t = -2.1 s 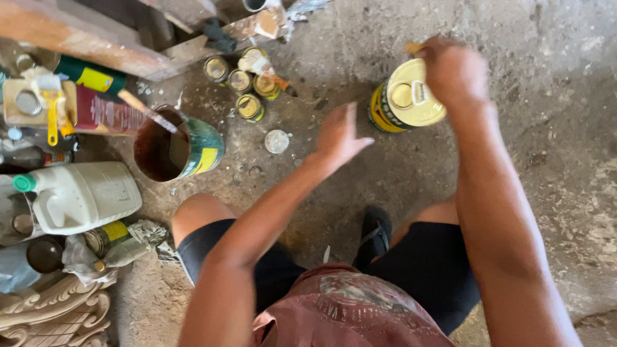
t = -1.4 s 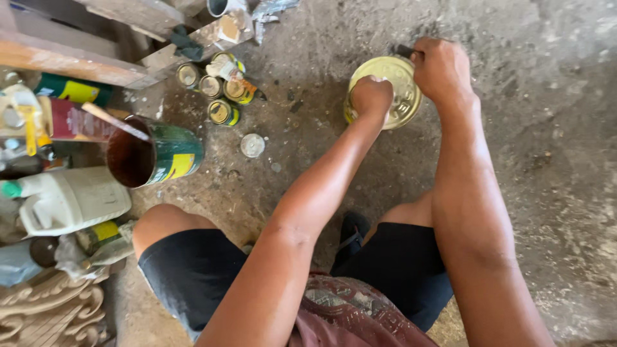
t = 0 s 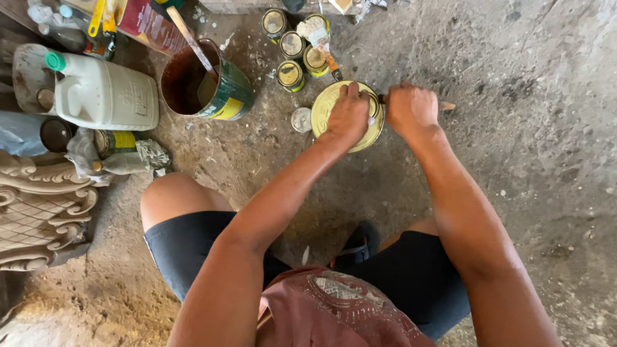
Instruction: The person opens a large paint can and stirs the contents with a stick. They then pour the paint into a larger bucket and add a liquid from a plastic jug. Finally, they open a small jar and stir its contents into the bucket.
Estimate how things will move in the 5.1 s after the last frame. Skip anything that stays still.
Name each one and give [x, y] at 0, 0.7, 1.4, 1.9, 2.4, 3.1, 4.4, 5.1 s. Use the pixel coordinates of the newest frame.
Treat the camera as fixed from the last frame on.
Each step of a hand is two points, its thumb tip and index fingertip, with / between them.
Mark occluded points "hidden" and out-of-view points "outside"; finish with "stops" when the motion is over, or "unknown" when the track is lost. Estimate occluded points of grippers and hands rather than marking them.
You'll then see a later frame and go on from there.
large green and yellow paint can with gold top: [347, 116] [350, 115] [352, 116] [352, 116] [352, 116] [367, 119] [376, 126] [349, 147]
small round gold can cap: [369, 104] [371, 102] [351, 87] [285, 109] [286, 128] [286, 128] [295, 108] [347, 108]
knife with wooden handle: [419, 102] [391, 100] [397, 103] [415, 112] [422, 143] stops
left hand: [366, 117]/[363, 98] [376, 120]/[367, 93] [360, 100]/[359, 83] [279, 112]/[282, 103] [253, 84]/[248, 80] [298, 137]/[286, 126] [299, 116]/[289, 115] [244, 77]/[240, 85]
right hand: [387, 100]/[395, 100] [390, 95]/[395, 99] [397, 93]/[400, 101] [421, 113]/[421, 110] [376, 88]/[382, 80] [365, 133]/[374, 121] [363, 117]/[369, 117] [317, 158]/[324, 155]

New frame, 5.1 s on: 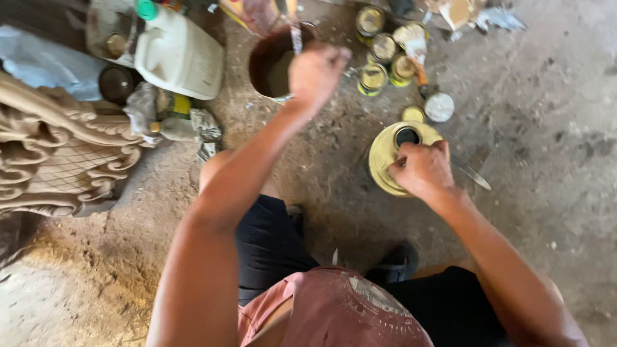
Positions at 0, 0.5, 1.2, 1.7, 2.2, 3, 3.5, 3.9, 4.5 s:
large green and yellow paint can with gold top: [405, 158] [372, 145] [383, 150] [383, 150] [383, 150] [383, 150] [383, 144] [354, 128] [382, 133]
long wooden stirring stick: [295, 34] [295, 34] [295, 34] [295, 34] [295, 34] [416, 93] [472, 132] [375, 106] [399, 121]
crumpled grey rag: [205, 131] [205, 131] [197, 137] [71, 120] [98, 112] [130, 103] stops
left hand: [345, 57]/[335, 62] [221, 91]/[222, 91] [193, 155]/[185, 150] [24, 150]/[28, 147] [92, 101]/[62, 88] [289, 112]/[267, 97] [373, 161]/[369, 149] [382, 165]/[380, 143] [388, 167]/[391, 155]
right hand: [392, 165]/[400, 163] [353, 160]/[360, 155] [310, 82]/[311, 71] [325, 100]/[323, 93] [297, 51]/[315, 33] [441, 87]/[443, 78] [481, 121]/[489, 117] [370, 112]/[373, 109] [387, 126]/[390, 122]

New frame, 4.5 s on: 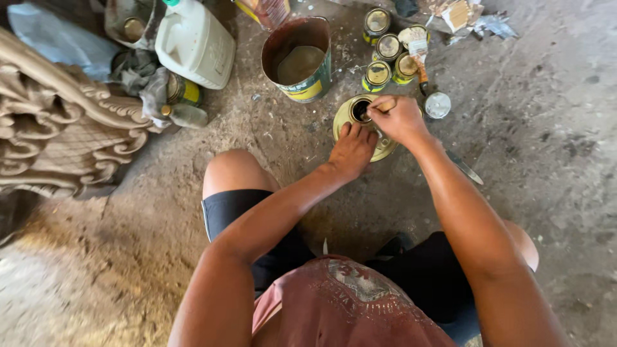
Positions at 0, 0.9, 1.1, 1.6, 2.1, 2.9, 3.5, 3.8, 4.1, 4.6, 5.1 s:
long wooden stirring stick: [380, 107] [362, 95] [367, 93] [363, 87] [364, 90] [366, 87] [364, 84] [366, 83] [367, 83] [366, 87] [360, 87]
right hand: [369, 110]/[372, 107] [358, 101]/[360, 99] [360, 98]/[363, 98] [361, 93]/[362, 91] [361, 95]/[363, 93] [361, 95]/[362, 91] [363, 91]/[365, 88] [363, 90]/[364, 88] [363, 92]/[364, 89] [361, 94]/[363, 93] [358, 92]/[360, 88]

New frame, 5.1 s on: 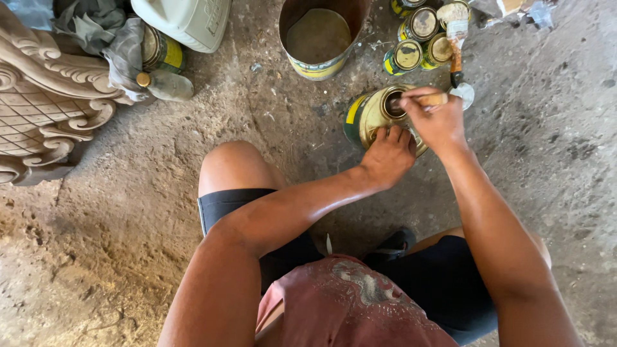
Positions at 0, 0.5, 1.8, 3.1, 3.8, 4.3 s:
long wooden stirring stick: [419, 101] [425, 95] [420, 100] [420, 96] [500, 105] [460, 107]
right hand: [407, 100]/[409, 95] [408, 98]/[409, 95] [405, 101]/[406, 95] [405, 99]/[407, 93] [548, 108]/[545, 103] [453, 106]/[458, 105]

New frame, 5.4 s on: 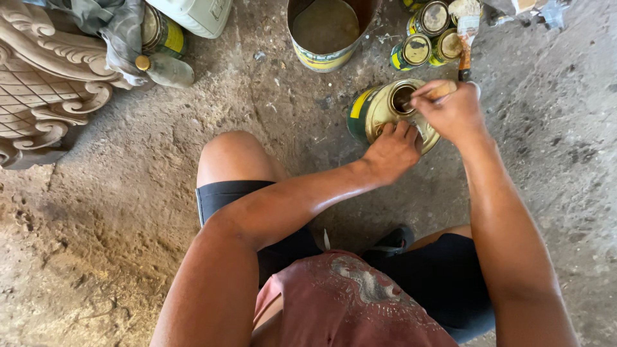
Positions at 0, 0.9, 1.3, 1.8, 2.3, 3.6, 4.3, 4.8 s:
large green and yellow paint can with gold top: [392, 117] [390, 114] [391, 114] [393, 113] [393, 114] [399, 112] [400, 113] [409, 112]
long wooden stirring stick: [430, 95] [427, 95] [427, 97] [429, 89] [428, 87] [517, 74] outside outside
left hand: [398, 155]/[407, 138] [403, 152]/[410, 139] [402, 152]/[410, 139] [401, 152]/[409, 135] [400, 153]/[410, 135] [407, 149]/[414, 134] [416, 144]/[421, 134] [413, 152]/[428, 128]
right hand: [414, 98]/[414, 94] [415, 94]/[415, 88] [413, 101]/[415, 94] [413, 98]/[415, 94] [412, 95]/[415, 89] outside [546, 51]/[536, 59] [422, 135]/[416, 134]

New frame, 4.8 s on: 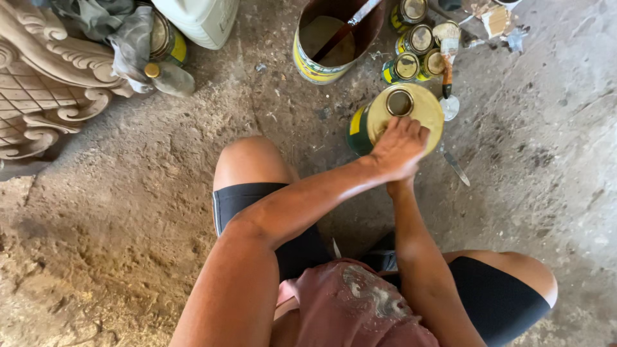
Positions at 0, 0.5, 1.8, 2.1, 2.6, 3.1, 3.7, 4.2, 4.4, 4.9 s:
large green and yellow paint can with gold top: [398, 121] [417, 85] [407, 60] [409, 59] [408, 57] [409, 54] [410, 29] [436, 12] [440, 5] outside
left hand: [406, 154]/[418, 132] [442, 126]/[450, 91] [423, 67]/[424, 37] [421, 70]/[419, 59] [428, 67]/[424, 42] [424, 65]/[421, 46] [430, 58]/[442, 38] [481, 43]/[526, 2] [499, 42]/[529, 18] [494, 29]/[503, 21]
right hand: [406, 143]/[400, 142] [438, 126]/[430, 116] [449, 93]/[444, 92] [455, 91]/[451, 92] [453, 88]/[451, 92] [460, 82]/[454, 87] [470, 78]/[458, 85] [467, 66]/[454, 55] [456, 72]/[446, 57] [405, 104]/[403, 80]

